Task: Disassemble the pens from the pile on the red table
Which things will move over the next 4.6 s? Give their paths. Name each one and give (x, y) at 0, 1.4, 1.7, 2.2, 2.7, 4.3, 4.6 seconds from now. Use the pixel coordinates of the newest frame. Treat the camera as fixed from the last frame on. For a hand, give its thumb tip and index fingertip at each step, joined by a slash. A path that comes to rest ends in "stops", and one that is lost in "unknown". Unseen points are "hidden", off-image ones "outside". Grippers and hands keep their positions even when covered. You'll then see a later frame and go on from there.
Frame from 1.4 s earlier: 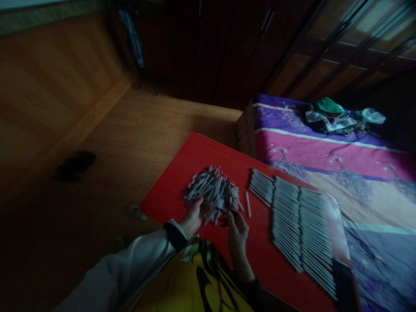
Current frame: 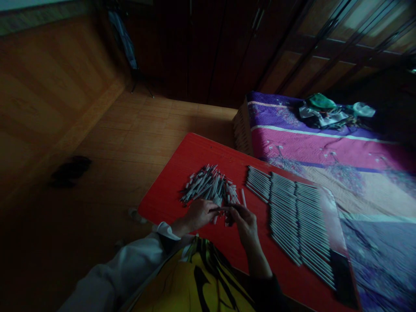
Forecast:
grey pen with dark tip: (224, 208) (246, 205) (254, 198) (254, 191) hidden hidden hidden
left hand: (221, 213)/(222, 216) (222, 217)/(228, 200) (216, 229)/(222, 215) (211, 233)/(214, 221) (208, 230)/(213, 219) (208, 211)/(211, 208) (209, 208)/(208, 211)
right hand: (231, 207)/(229, 206) (253, 213)/(250, 213) (263, 206)/(261, 208) (257, 197)/(256, 197) (232, 204)/(232, 203) (207, 217)/(206, 217) unknown

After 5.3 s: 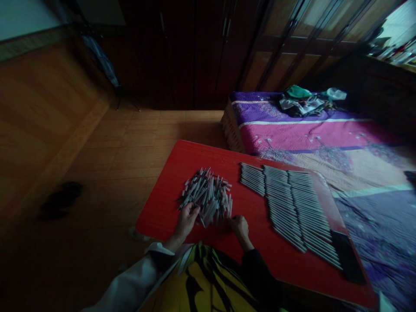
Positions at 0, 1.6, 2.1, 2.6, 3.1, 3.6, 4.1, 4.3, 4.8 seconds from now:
grey pen: hidden (228, 213) (226, 215) (218, 218) (208, 222) (216, 222) stops
left hand: (200, 207)/(200, 208) (203, 219)/(214, 211) (203, 220)/(213, 215) (205, 220)/(212, 212) (193, 198)/(197, 189) (179, 203)/(181, 200) (177, 204)/(179, 201) (179, 201)/(179, 197) (183, 197)/(184, 194)
right hand: (230, 217)/(231, 222) (242, 216)/(240, 213) (241, 216)/(237, 215) (232, 221)/(228, 219) (214, 227)/(214, 229) stops

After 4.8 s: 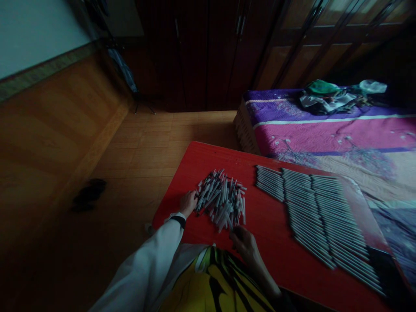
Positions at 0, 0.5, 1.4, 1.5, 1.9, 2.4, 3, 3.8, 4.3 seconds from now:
grey pen: (230, 224) (230, 222) (227, 214) stops
left hand: (197, 198)/(198, 196) (208, 202)/(211, 203) (217, 203)/(219, 206) (216, 200)/(218, 203) (219, 203)/(219, 205) (218, 205)/(219, 208) (217, 206)/(218, 209) (221, 209)/(222, 214) (223, 207)/(225, 211)
right hand: (231, 232)/(231, 235) (231, 228)/(231, 229) (231, 224)/(229, 224) (230, 225)/(228, 225) (232, 226)/(229, 225) (233, 227)/(230, 225) (234, 229)/(232, 229) (234, 225)/(231, 227) (233, 224)/(230, 226)

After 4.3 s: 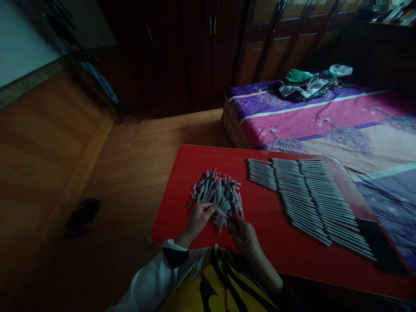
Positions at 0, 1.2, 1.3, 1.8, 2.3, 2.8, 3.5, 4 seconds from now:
left hand: (217, 207)/(220, 210) (219, 207)/(220, 210) (219, 207)/(219, 212) (220, 209)/(222, 209) (219, 207)/(220, 208) (220, 205)/(220, 205) stops
right hand: (229, 222)/(227, 224) (227, 222)/(225, 230) (229, 222)/(226, 226) (227, 225)/(227, 233) (226, 222)/(225, 231) (226, 222)/(226, 229) stops

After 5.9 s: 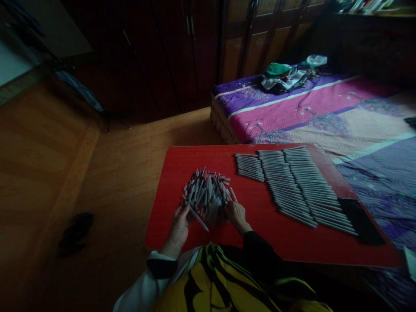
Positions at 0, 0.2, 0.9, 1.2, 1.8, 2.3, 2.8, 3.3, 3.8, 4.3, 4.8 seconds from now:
grey pen: (197, 217) (197, 214) (206, 202) (206, 203) (205, 203) (208, 204) (208, 204) (208, 205) (209, 209) (216, 205) (246, 184)
left hand: (191, 205)/(190, 204) (191, 202)/(190, 201) (195, 192)/(192, 191) (196, 194)/(194, 192) (196, 194)/(193, 193) (200, 198)/(198, 195) (200, 198)/(198, 196) (201, 200)/(199, 199) (202, 203)/(201, 202) (208, 200)/(207, 201) (211, 218)/(207, 214)

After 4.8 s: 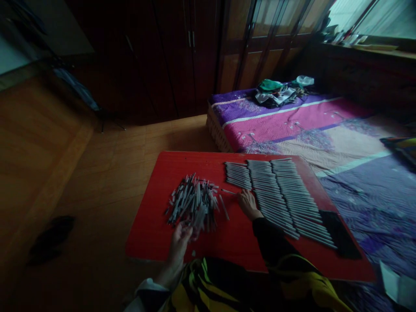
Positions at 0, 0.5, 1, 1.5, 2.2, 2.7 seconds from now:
pale grey pen barrel: (224, 207) (224, 207) (217, 204) (191, 218) (160, 229) (154, 228)
left hand: (193, 225)/(190, 222) (187, 232)/(183, 229) (185, 228)/(184, 225) (191, 220)/(191, 218) (175, 224)/(178, 223) (172, 220)/(173, 219)
right hand: (241, 197)/(238, 198) (244, 189)/(240, 191) (221, 207)/(222, 206) (203, 216)/(205, 213) (201, 186)/(205, 188) unknown

